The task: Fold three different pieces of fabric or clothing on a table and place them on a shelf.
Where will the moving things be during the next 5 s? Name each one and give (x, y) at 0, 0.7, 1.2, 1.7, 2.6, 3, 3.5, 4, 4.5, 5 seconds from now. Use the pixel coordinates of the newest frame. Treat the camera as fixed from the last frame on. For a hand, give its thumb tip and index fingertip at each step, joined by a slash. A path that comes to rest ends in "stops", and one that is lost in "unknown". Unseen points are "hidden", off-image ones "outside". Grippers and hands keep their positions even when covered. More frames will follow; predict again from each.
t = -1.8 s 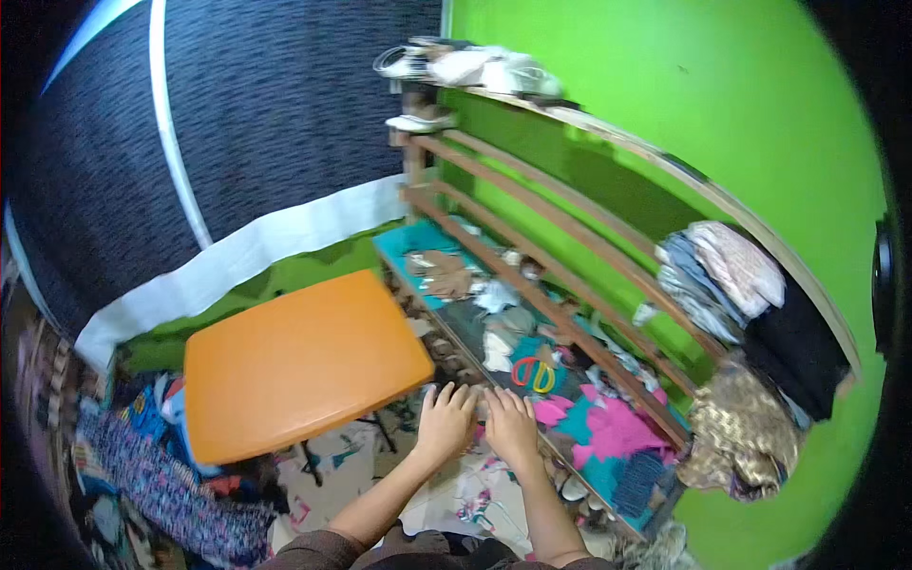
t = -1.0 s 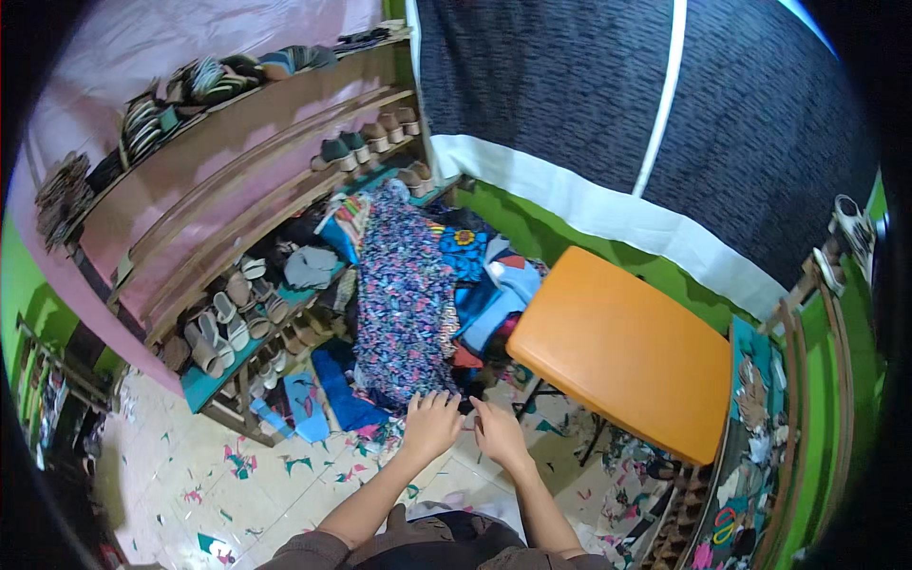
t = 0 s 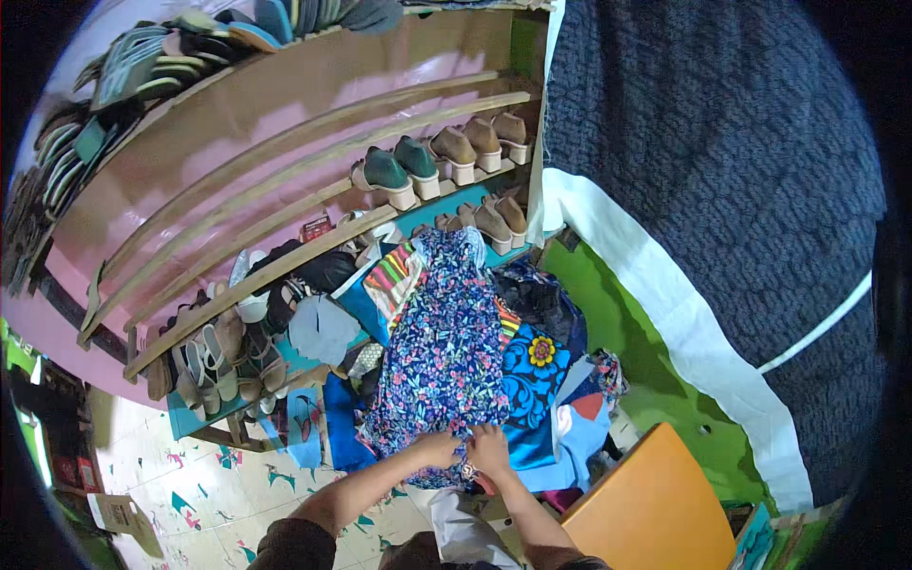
navy blue floral dress: (443, 356) (436, 349) (435, 371) (440, 412) outside outside (692, 536) (644, 545) (645, 535) (648, 552)
left hand: (459, 458)/(456, 442) (450, 362)/(441, 358) (466, 455)/(465, 439) (425, 459)/(435, 425) outside (737, 561)/(762, 543) (765, 446)/(771, 434) outside/(637, 552) outside outside
right hand: (467, 441)/(469, 428) (487, 397)/(486, 385) (465, 406)/(476, 394) (464, 479)/(483, 456) outside unknown

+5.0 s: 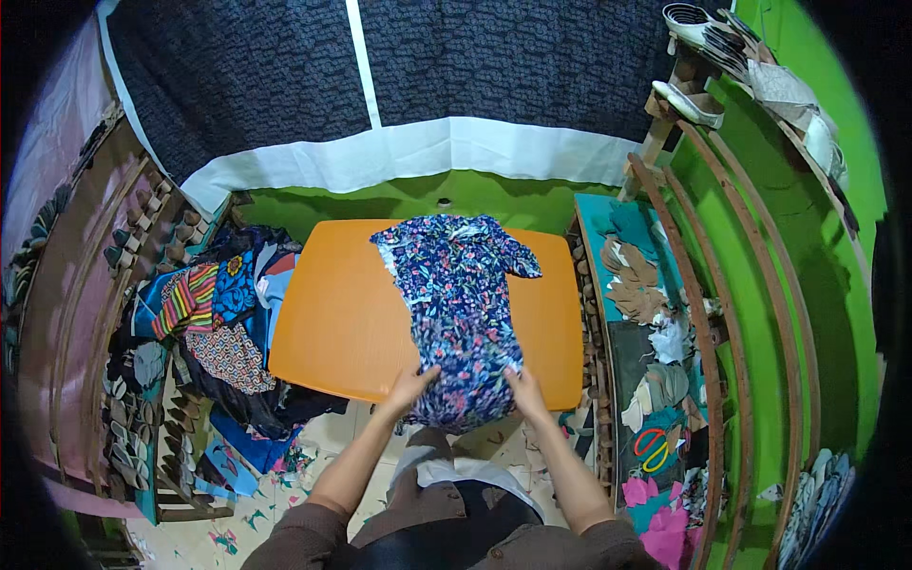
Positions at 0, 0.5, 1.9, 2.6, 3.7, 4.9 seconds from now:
navy blue floral dress: (459, 316) (468, 321) (459, 318) (462, 326) (404, 460) outside
left hand: (440, 368)/(439, 364) (401, 312)/(394, 312) (382, 285)/(379, 271) (406, 412)/(401, 405) (351, 515)/(341, 493) (258, 514)/(244, 501)
right hand: (504, 370)/(503, 365) (583, 303)/(579, 298) (555, 309)/(569, 312) (529, 375)/(531, 374) (465, 525)/(471, 508) (558, 546)/(559, 534)

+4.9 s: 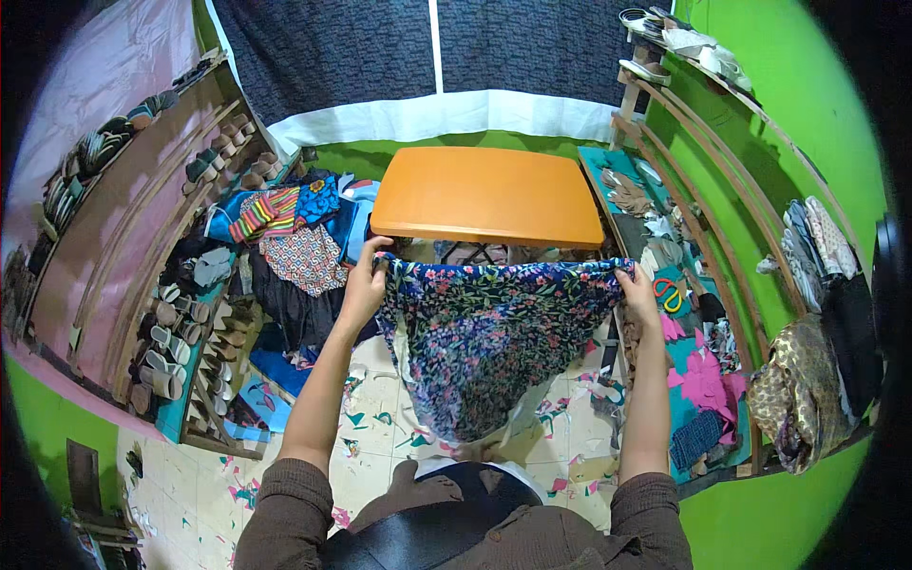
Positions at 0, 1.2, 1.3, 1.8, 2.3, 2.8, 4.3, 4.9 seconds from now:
navy blue floral dress: (487, 335) (506, 163) (502, 146) (491, 160) (492, 192) stops
left hand: (385, 263)/(383, 238) (423, 137)/(424, 130) (421, 121)/(422, 116) (434, 126)/(433, 124) (477, 190)/(472, 181) (442, 232)/(430, 221) (453, 243)/(443, 243) (443, 238)/(435, 235)
right hand: (620, 268)/(616, 264) (578, 146)/(574, 136) (569, 130)/(566, 122) (537, 128)/(540, 124) (519, 188)/(521, 179) (559, 222)/(566, 215) (546, 239)/(548, 243) (542, 245)/(550, 242)

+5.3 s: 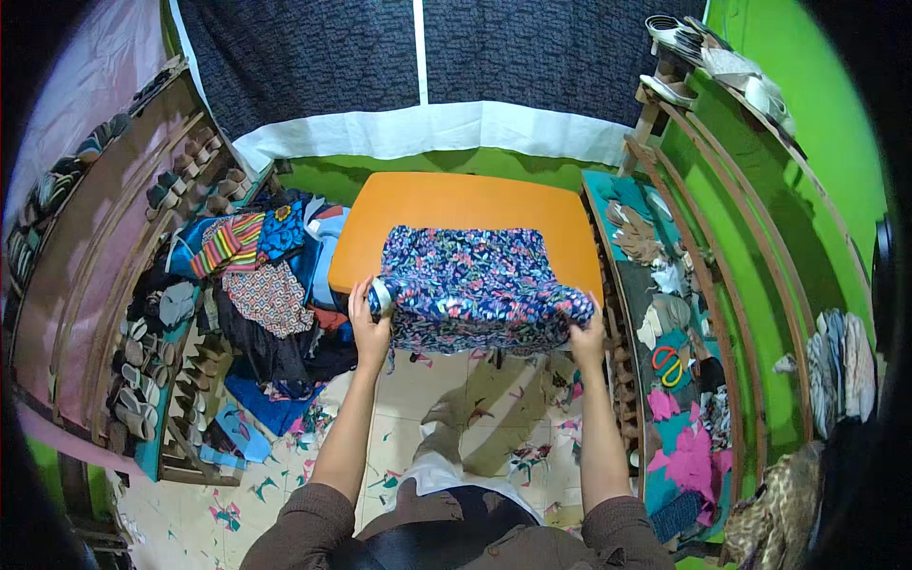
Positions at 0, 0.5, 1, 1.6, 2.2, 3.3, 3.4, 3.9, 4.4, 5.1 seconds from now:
navy blue floral dress: (473, 289) (493, 352) (491, 227) (481, 235) (478, 239) (478, 239) (478, 239) (480, 241) (480, 242) (492, 258)
left hand: (387, 306)/(377, 287) (379, 267)/(363, 249) (401, 179)/(397, 165) (424, 187)/(417, 181) (447, 214)/(442, 201) (406, 208)/(433, 201) (408, 207)/(432, 203) (394, 212)/(405, 209) (437, 192)/(452, 188) (498, 211)/(499, 195)
right hand: (567, 315)/(574, 300) (615, 270)/(619, 267) (585, 195)/(587, 190) (538, 194)/(545, 195) (508, 214)/(514, 202) (395, 279)/(409, 256) (408, 282)/(419, 260) (433, 299)/(441, 283) (491, 294)/(506, 289) (552, 281)/(559, 284)

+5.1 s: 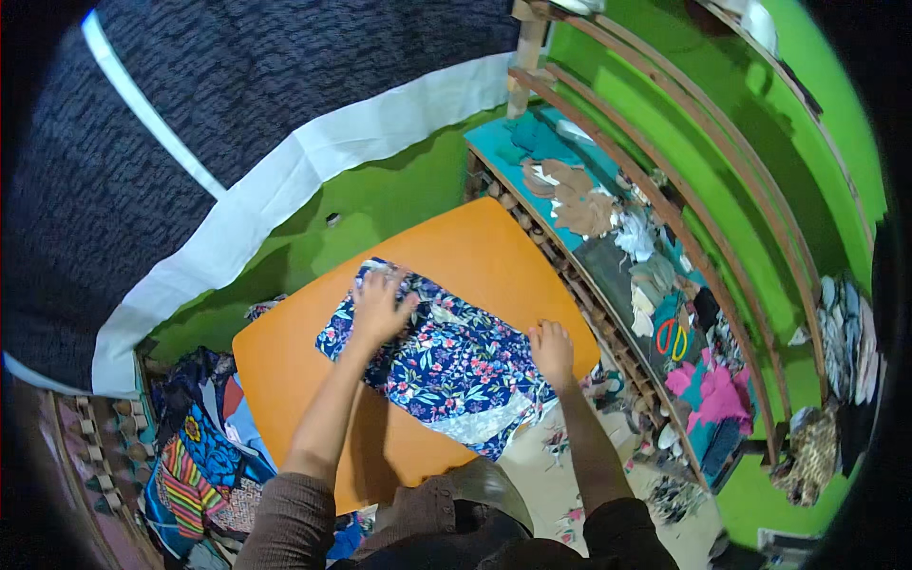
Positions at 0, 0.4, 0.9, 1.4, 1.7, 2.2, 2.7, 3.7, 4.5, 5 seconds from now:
navy blue floral dress: (445, 356) (433, 349) (441, 356) (442, 358) (441, 359) (441, 358) (449, 364) (405, 331) (410, 335) (418, 343)
left hand: (418, 303)/(405, 274) (442, 392)/(439, 367) (437, 429)/(420, 406) (469, 435)/(477, 406) (484, 448)/(479, 409) (481, 444)/(477, 408) (492, 446)/(480, 420) (340, 343)/(346, 353) (397, 300)/(367, 279) (404, 308)/(372, 308)
right hand: (527, 340)/(533, 331) (484, 357)/(486, 331) (528, 323)/(511, 309) (515, 346)/(493, 363) (542, 358)/(514, 380) (515, 361)/(496, 374) (529, 365)/(506, 379) (403, 277)/(399, 287) (396, 273)/(381, 262) (471, 323)/(494, 297)

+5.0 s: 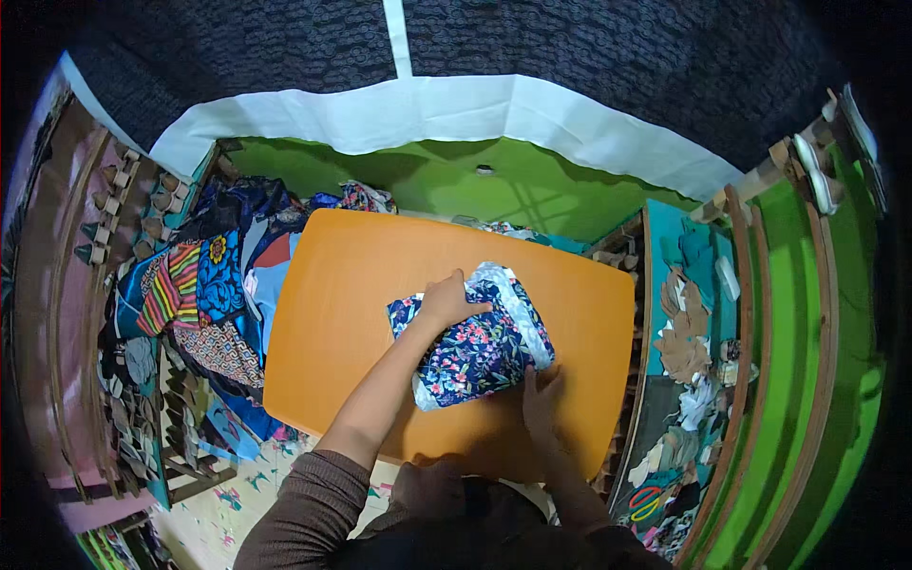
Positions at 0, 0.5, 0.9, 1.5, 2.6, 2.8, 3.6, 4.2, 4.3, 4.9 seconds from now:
navy blue floral dress: (475, 342) (482, 354) (491, 361) (483, 376) (581, 463) (576, 493) (617, 514) (654, 524) (669, 513) (674, 510)
left hand: (491, 308)/(462, 281) (459, 331)/(429, 317) (469, 321)/(467, 333) (463, 369)/(450, 354) (566, 412)/(573, 417) (579, 436)/(581, 448) (658, 446)/(652, 465) (719, 471)/(712, 501) (732, 475)/(725, 505) (716, 479)/(709, 492)
right hand: (531, 366)/(565, 360) (541, 354)/(545, 346) (524, 374)/(531, 357) (524, 404)/(535, 385) (601, 531)/(593, 488) outside/(612, 524) outside/(649, 553) outside/(684, 569) outside/(697, 568) (678, 566)/outside

